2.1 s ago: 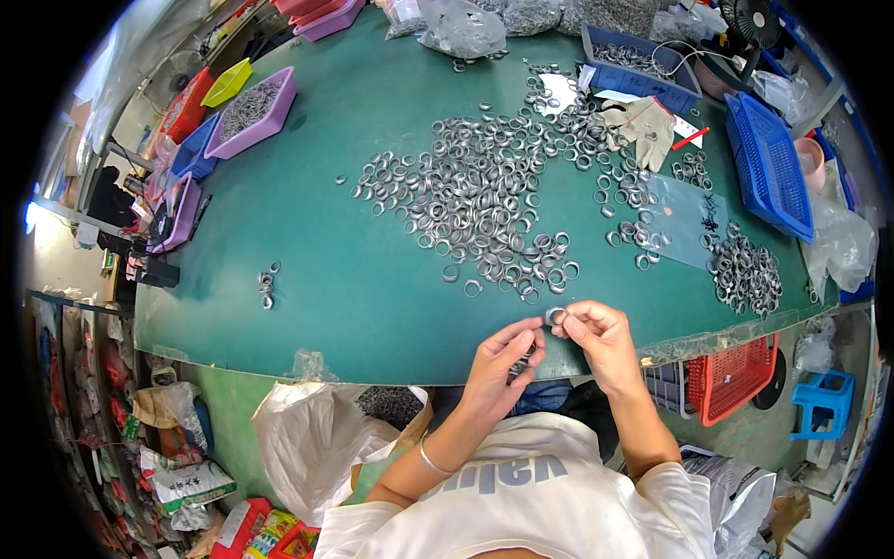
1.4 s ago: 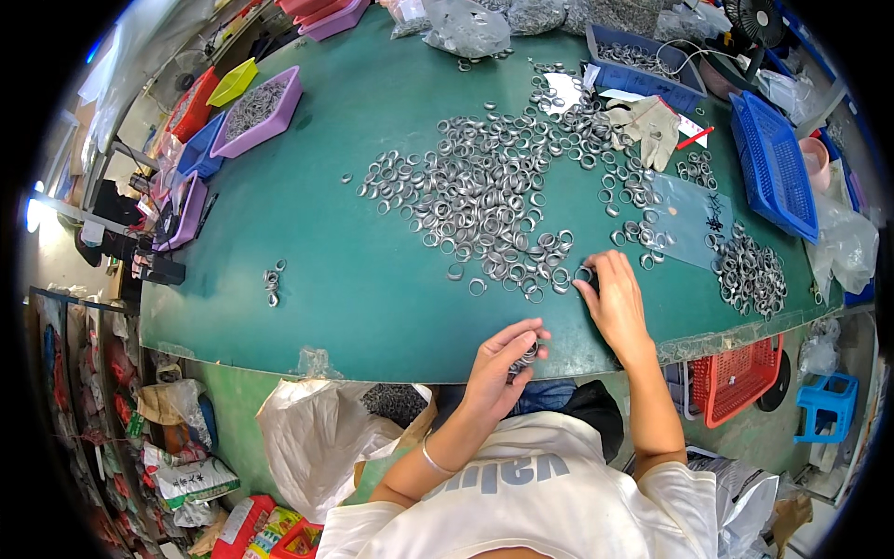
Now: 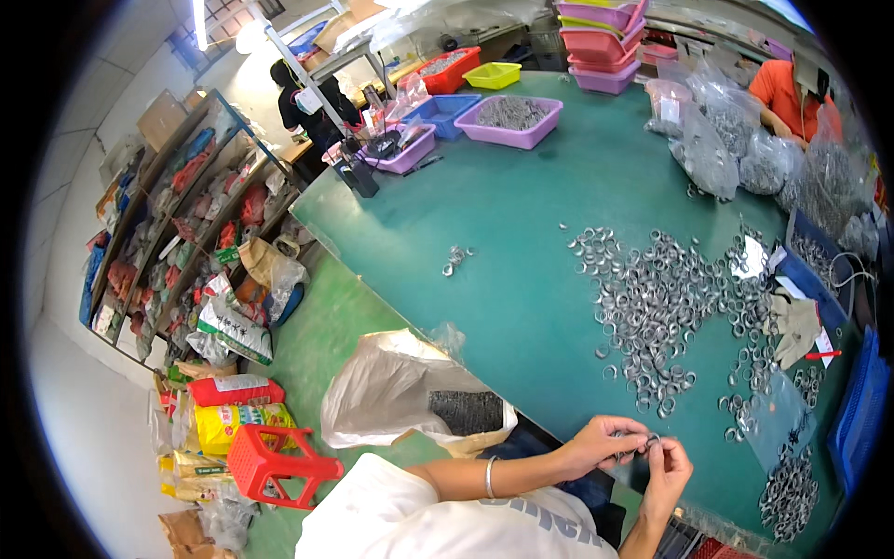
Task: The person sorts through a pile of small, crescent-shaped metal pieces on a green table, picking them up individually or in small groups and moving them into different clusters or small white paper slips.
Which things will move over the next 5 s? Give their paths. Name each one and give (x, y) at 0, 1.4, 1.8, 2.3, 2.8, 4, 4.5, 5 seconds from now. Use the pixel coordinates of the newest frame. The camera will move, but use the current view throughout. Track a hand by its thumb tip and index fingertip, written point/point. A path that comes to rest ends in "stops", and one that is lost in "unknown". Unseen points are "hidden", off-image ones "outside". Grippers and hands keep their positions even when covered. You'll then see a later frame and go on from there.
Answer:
red pen: (823, 355) (823, 355) (823, 355) (823, 355) (823, 355) (837, 329) (711, 348) (651, 413)
white paper slip with red marks: (824, 345) (824, 345) (824, 345) (824, 345) (824, 345) (820, 341) (678, 376) (609, 422)
handful of metal rings: (623, 450) (597, 435) (511, 309) (457, 254) (453, 256) (458, 258) (458, 253) (464, 261)
left hand: (641, 435)/(649, 433) (611, 414)/(619, 418) (528, 298)/(527, 295) (462, 251)/(462, 245) (458, 254)/(455, 249) (463, 257)/(457, 250) (470, 255)/(467, 248) (563, 475)/(583, 462)
right hand: (654, 442)/(650, 444) (667, 418)/(675, 406) (670, 422)/(677, 412) (807, 386)/(811, 377) (828, 346)/(830, 337) (818, 346)/(832, 342) (692, 378)/(695, 352) (629, 421)/(631, 397)

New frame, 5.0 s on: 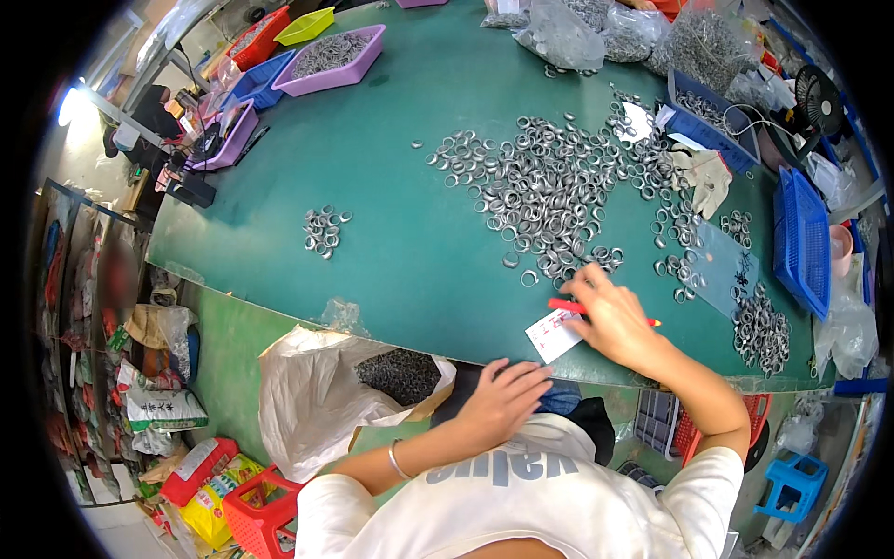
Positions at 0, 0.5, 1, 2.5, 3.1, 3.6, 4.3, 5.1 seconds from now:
red pen: (598, 312) (630, 305) (607, 361) (624, 361) (621, 341) (602, 343) stops
left hand: (532, 405)/(546, 384) (546, 402)/(557, 385) (541, 396)/(553, 382) (559, 365)/(566, 366) (574, 399)/(583, 396) (536, 378)/(544, 361) stops
right hand: (575, 326)/(567, 301) (673, 274)/(605, 300) (572, 336)/(569, 331) (577, 365)/(579, 362) (577, 341)/(576, 344) (557, 342)/(560, 343) stops

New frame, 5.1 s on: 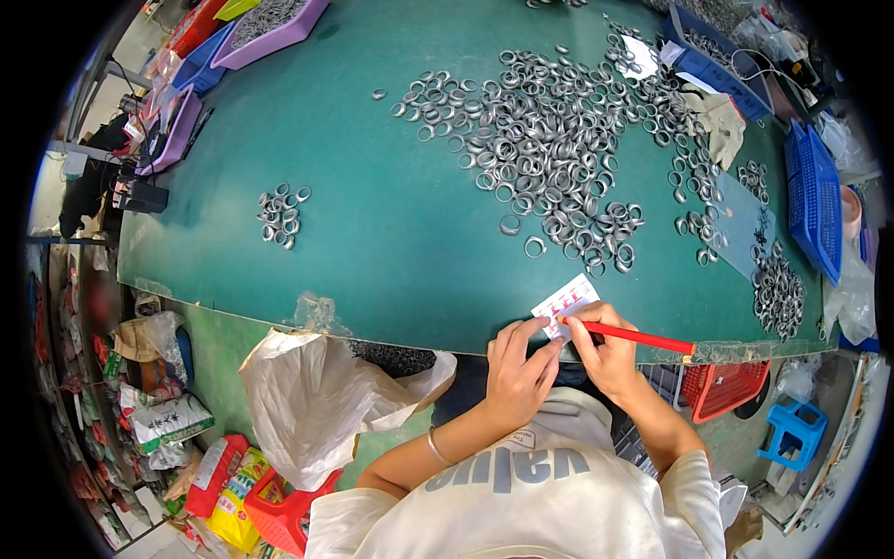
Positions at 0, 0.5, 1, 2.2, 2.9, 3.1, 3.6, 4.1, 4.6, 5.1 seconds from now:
red pen: (627, 334) (625, 338) (629, 334) (626, 334) (655, 308) (675, 296) (627, 276) (790, 143) (774, 154) (779, 171)
white paper slip with red marks: (566, 307) (566, 307) (566, 307) (566, 307) (568, 310) (571, 309) (595, 306) (768, 152) stops
left hand: (551, 358)/(559, 341) (552, 358)/(559, 341) (553, 357)/(560, 342) (552, 357)/(559, 341) (556, 355)/(555, 328) (551, 333)/(539, 284) (571, 320)/(571, 265) (544, 307)/(546, 272) (548, 307)/(546, 272) (542, 187)/(535, 141)
right hand: (567, 321)/(575, 321) (565, 321)/(573, 320) (573, 318)/(580, 319) (567, 318)/(575, 319) (610, 296)/(603, 307) (630, 295)/(619, 308) (614, 294)/(617, 283) (775, 150)/(774, 157) (771, 163)/(774, 160) (559, 172)/(568, 124)

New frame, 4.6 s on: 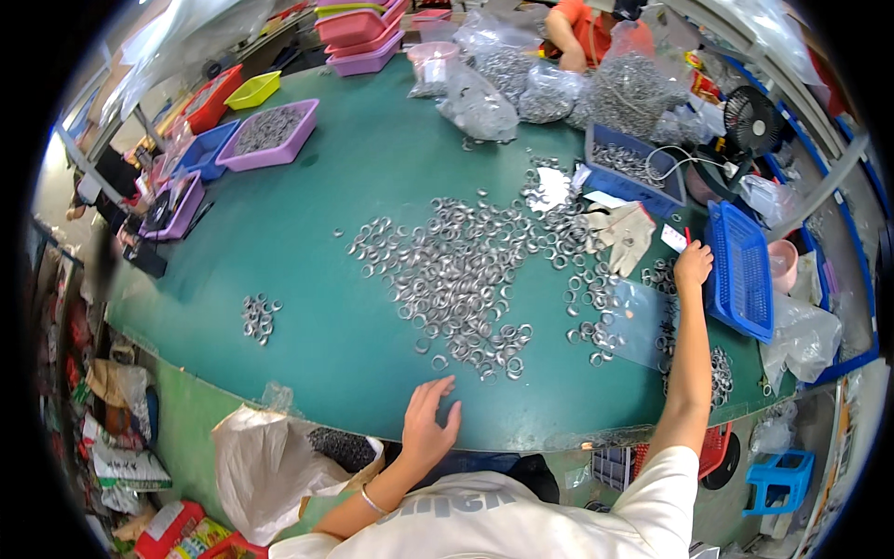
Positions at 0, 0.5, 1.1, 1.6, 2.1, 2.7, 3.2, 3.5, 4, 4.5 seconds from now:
handful of metal rings: hidden hidden hidden hidden (470, 422) (444, 425) (439, 422) (440, 423) (443, 424) (461, 425)
heap of metal rings: (458, 305) (468, 305) (453, 345) stops
left hand: (456, 407)/(451, 380) (454, 313)/(447, 276) (435, 384)/(436, 349) (441, 425)/(439, 395) (467, 439)/(474, 407) (435, 419)/(444, 427) (438, 432)/(455, 410) (456, 429)/(467, 406) (460, 435)/(469, 404) (467, 438)/(472, 391)
right hand: (688, 248)/(692, 245) (468, 300)/(479, 258) (468, 365)/(471, 350) (502, 371)/(506, 359) (482, 412)/(469, 427) (480, 361)/(476, 355) (476, 423)/(474, 416) (475, 435)/(470, 426) (479, 434)/(474, 424) (480, 428)/(480, 419)

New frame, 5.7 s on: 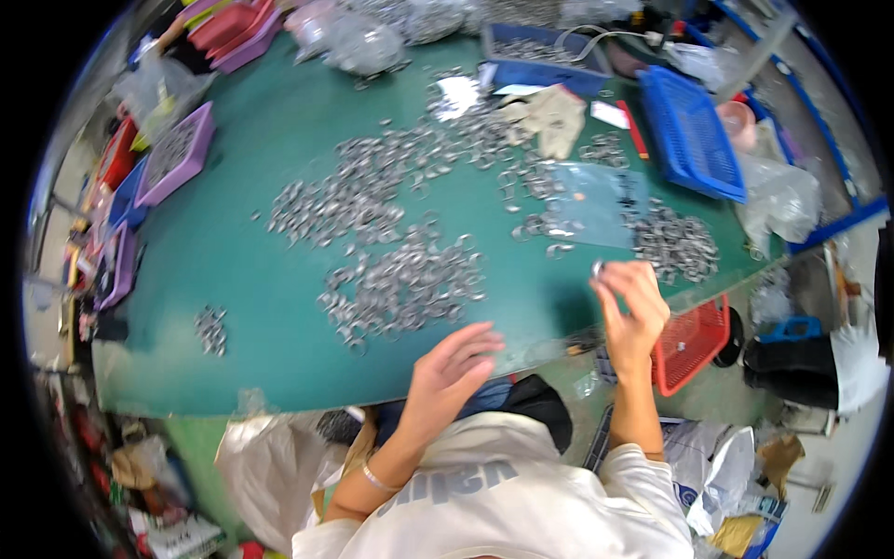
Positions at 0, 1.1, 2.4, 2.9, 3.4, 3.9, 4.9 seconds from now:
handful of metal rings: hidden (462, 375) (435, 365) (428, 376) (421, 388) (421, 383) (412, 371)
left hand: (487, 365)/(488, 324) (476, 391)/(484, 355) (446, 358)/(453, 338) (426, 359)/(435, 340) (421, 360)/(436, 352) (425, 365)/(436, 349) (426, 356)/(429, 338)
right hand: (598, 285)/(605, 274) (494, 384)/(490, 371) (461, 349)/(458, 346) (456, 339)/(453, 334) (452, 299)/(447, 292) (454, 329)/(454, 317) (445, 310)/(443, 304)

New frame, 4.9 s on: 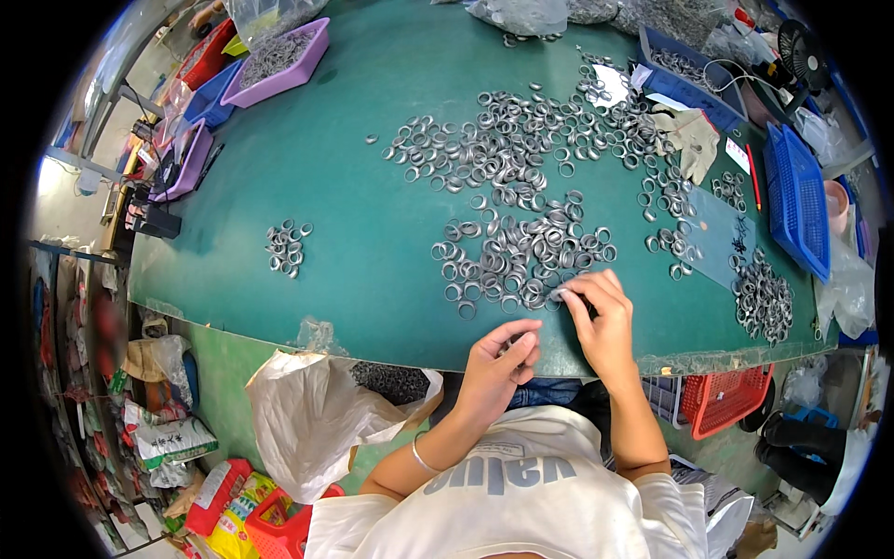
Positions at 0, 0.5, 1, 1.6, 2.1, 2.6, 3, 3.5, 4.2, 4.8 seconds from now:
handful of metal rings: (511, 349) (527, 366) (522, 345) (521, 340) (521, 351) (514, 348) (526, 361) (519, 362) (368, 290) (291, 237)
left hand: (534, 338)/(537, 319) (540, 337)/(554, 327) (540, 330)/(548, 318) (540, 325)/(549, 315) (533, 340)/(546, 321) (528, 329)/(539, 324) (531, 339)/(541, 330) (510, 331)/(540, 330) (391, 280)/(391, 268) (308, 247)/(292, 231)
right hand: (564, 296)/(565, 290) (591, 270)/(591, 261) (567, 302)/(566, 295) (560, 330)/(555, 325) (566, 265)/(572, 268) (565, 300)/(564, 296) (576, 279)/(577, 275) (551, 340)/(543, 339) (595, 296)/(591, 271) (599, 287)/(602, 281)

